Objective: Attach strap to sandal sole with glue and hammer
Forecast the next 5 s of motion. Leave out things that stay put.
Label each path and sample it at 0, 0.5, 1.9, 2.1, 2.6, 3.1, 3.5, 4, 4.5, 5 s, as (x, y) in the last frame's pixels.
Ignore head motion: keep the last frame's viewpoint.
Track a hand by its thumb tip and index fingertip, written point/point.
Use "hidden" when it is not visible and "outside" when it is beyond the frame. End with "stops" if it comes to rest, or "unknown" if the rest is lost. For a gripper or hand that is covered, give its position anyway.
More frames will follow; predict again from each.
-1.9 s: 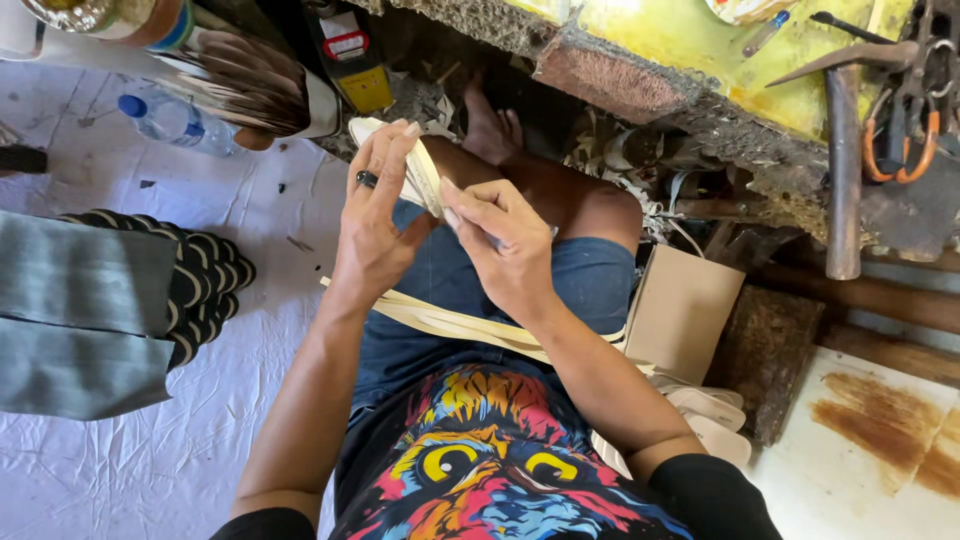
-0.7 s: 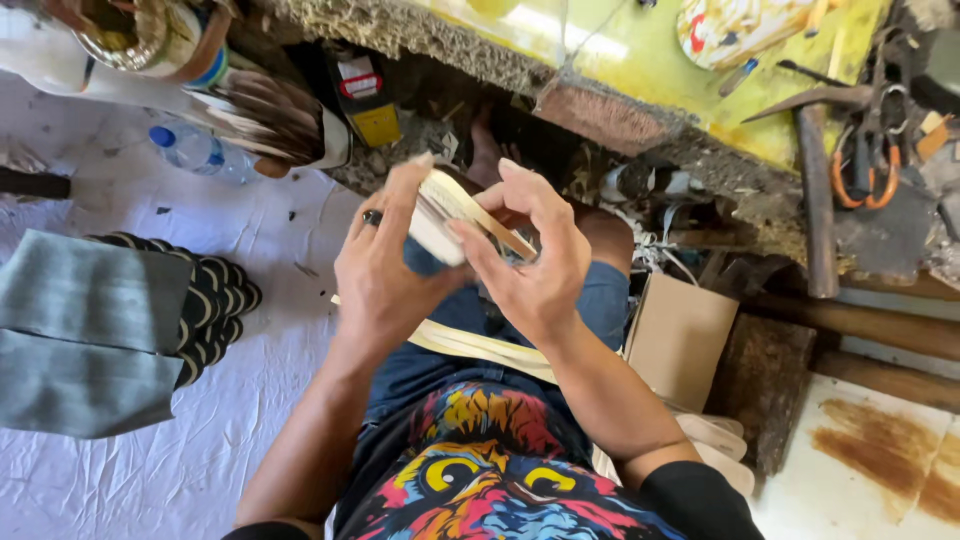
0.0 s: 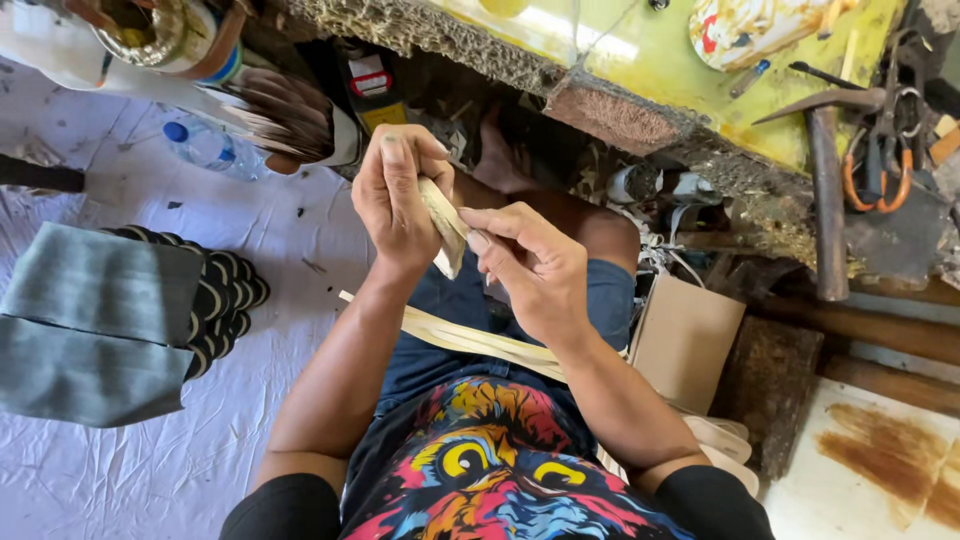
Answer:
cream sandal sole with edge strip: (439, 219) (428, 214) (425, 206) (416, 213) (408, 209) (413, 200) (411, 202) (424, 207) (466, 252) (454, 277)
left hand: (387, 140)/(447, 152) (363, 122)/(422, 135) (364, 121)/(414, 114) (372, 113)/(408, 134) (347, 107)/(386, 131) (345, 98)/(382, 127) (333, 101)/(374, 126) (355, 100)/(391, 129) (419, 201)/(408, 171) (429, 246)/(414, 207)
right hand: (474, 239)/(466, 215) (461, 236)/(455, 215) (429, 229)/(443, 203) (415, 228)/(423, 180) (426, 212)/(418, 194) (438, 214)/(430, 191) (428, 222)/(423, 206) (423, 179)/(438, 200) (463, 253)/(479, 232) (463, 275)/(454, 262)

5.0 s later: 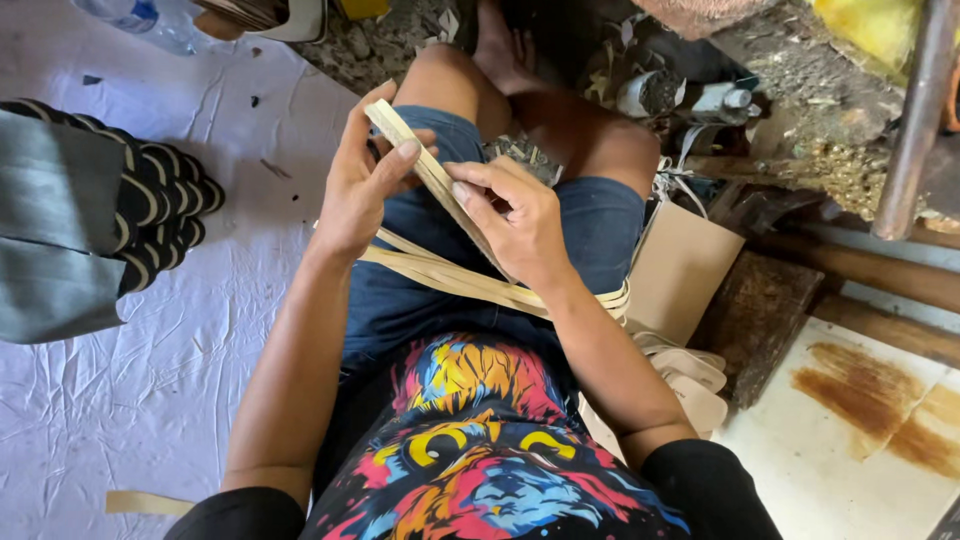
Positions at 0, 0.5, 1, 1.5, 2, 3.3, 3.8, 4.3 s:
cream sandal sole with edge strip: (444, 189) (442, 193) (450, 186) (463, 199) (466, 205) (485, 173) (488, 176) (492, 184)
left hand: (413, 144)/(394, 90) (419, 155)/(395, 101) (442, 168)/(399, 100) (449, 173)/(403, 102) (453, 180)/(411, 110) (494, 203)/(508, 150) (497, 191)/(504, 168) (499, 197)/(504, 176)
right hand: (457, 186)/(445, 169) (453, 200)/(445, 180) (456, 202)/(456, 181) (467, 216)/(475, 175) (485, 225)/(482, 204) (494, 180)/(506, 170) (531, 191)/(527, 182) (530, 199)/(526, 190)

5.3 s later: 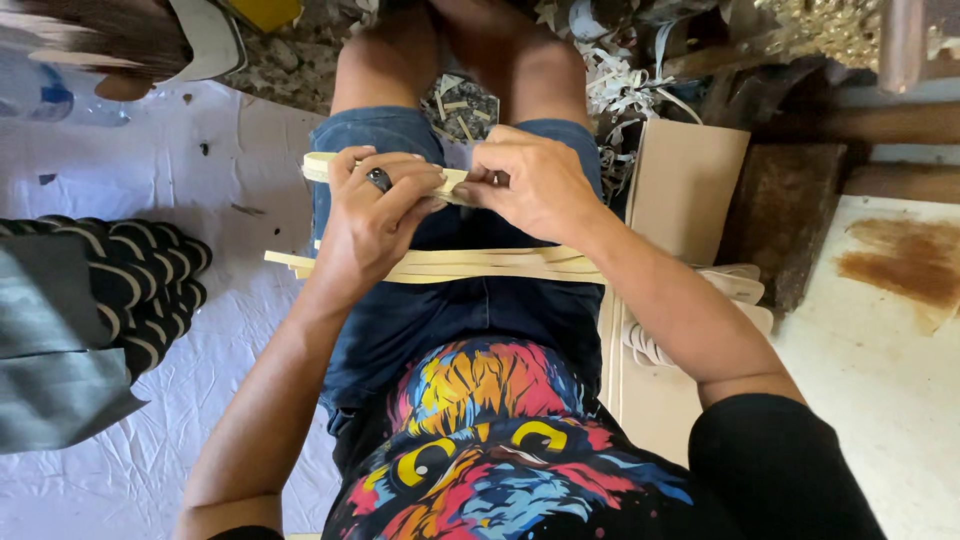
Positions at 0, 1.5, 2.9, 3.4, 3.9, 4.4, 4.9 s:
cream sandal sole with edge strip: (435, 181) (452, 179) (467, 180) (438, 174) (443, 174) (443, 180) (479, 204)
left hand: (441, 194)/(440, 185) (486, 194)/(487, 183) (495, 197)/(497, 176) (454, 196)/(456, 173) (454, 188)/(454, 178) (455, 193)/(459, 180) (468, 210)/(472, 180)
right hand: (459, 190)/(477, 185) (495, 185)/(506, 187) (516, 184)/(518, 187) (493, 166)/(490, 169) (493, 170)/(488, 169) (475, 177)/(490, 182) (508, 202)/(528, 195)

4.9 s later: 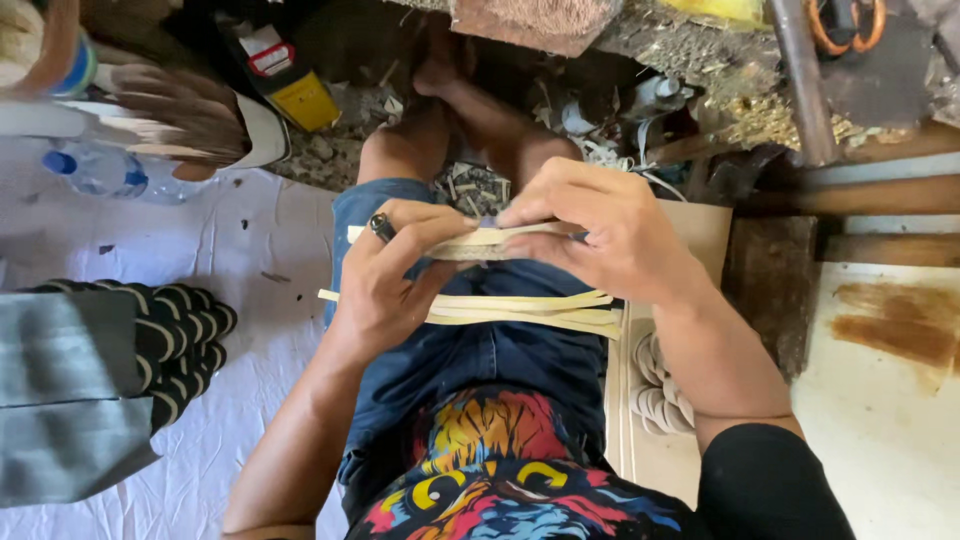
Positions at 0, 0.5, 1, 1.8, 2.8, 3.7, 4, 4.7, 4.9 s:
cream sandal sole with edge strip: (477, 241) (481, 250) (454, 251) (446, 257) (387, 256) (384, 252) (436, 260) (417, 253) (420, 251)
left hand: (470, 250)/(472, 225) (460, 257)/(467, 242) (450, 248)/(447, 233) (424, 262)/(422, 246) (361, 263)/(355, 247) (355, 256)/(346, 235) (396, 272)/(385, 244) (392, 276)/(397, 264) (393, 273)/(397, 261)
right hand: (498, 237)/(513, 232) (512, 246)/(508, 249) (458, 241)/(459, 241) (462, 248)/(452, 250) (407, 244)/(397, 246) (386, 242)/(387, 239) (410, 265)/(413, 245) (429, 258)/(419, 251) (433, 259)/(421, 254)

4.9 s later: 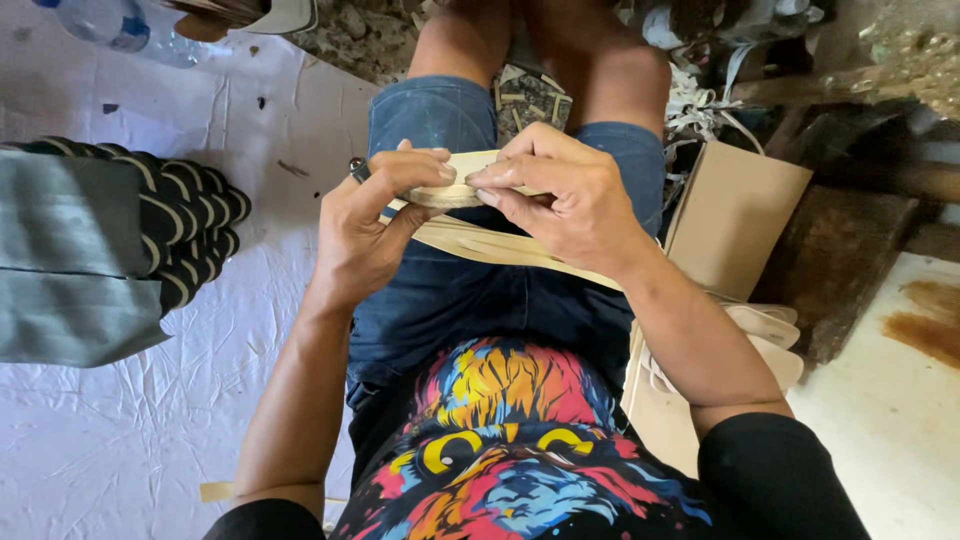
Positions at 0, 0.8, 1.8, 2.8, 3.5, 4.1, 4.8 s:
cream sandal sole with edge strip: (473, 177) (491, 151) (491, 151) (533, 153) (549, 151) (542, 156) (552, 151)
left hand: (434, 199)/(443, 186) (432, 163)/(448, 151) (460, 187)/(457, 149) (486, 181)/(489, 159) (501, 171)/(503, 151) (479, 162)/(485, 147) (496, 159)/(500, 147)
right hand: (486, 190)/(474, 183) (490, 154)/(480, 145) (455, 164)/(463, 149) (520, 162)/(516, 150) (534, 155)/(533, 138) outside (546, 298)/(524, 294)

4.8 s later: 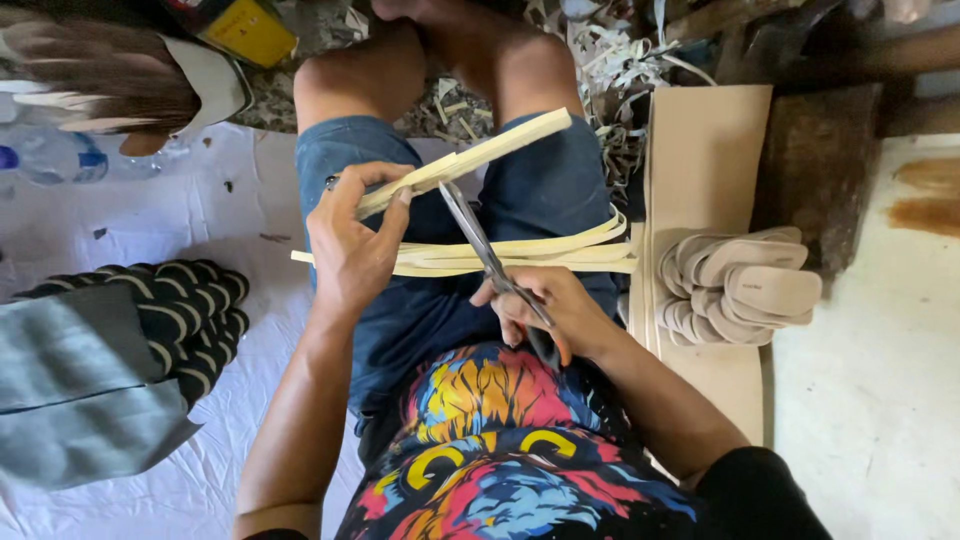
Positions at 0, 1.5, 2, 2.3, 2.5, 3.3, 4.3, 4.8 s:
cream sandal sole with edge strip: (454, 165) (462, 168) (459, 167) (463, 160) (472, 153) (452, 150) stops
orange and black handled scissors: (501, 279) (515, 257) (601, 201) outside outside outside stops
left hand: (406, 189)/(404, 178) (421, 195)/(418, 187) (423, 206)/(417, 200) (409, 201)/(412, 182) (411, 192)/(411, 175) (383, 178)/(390, 162) (383, 168)/(386, 160) (390, 178)/(394, 167)
right hand: (498, 301)/(482, 301) (493, 272)/(497, 297) (579, 217)/(565, 213) outside outside (707, 156)/(564, 90) unknown

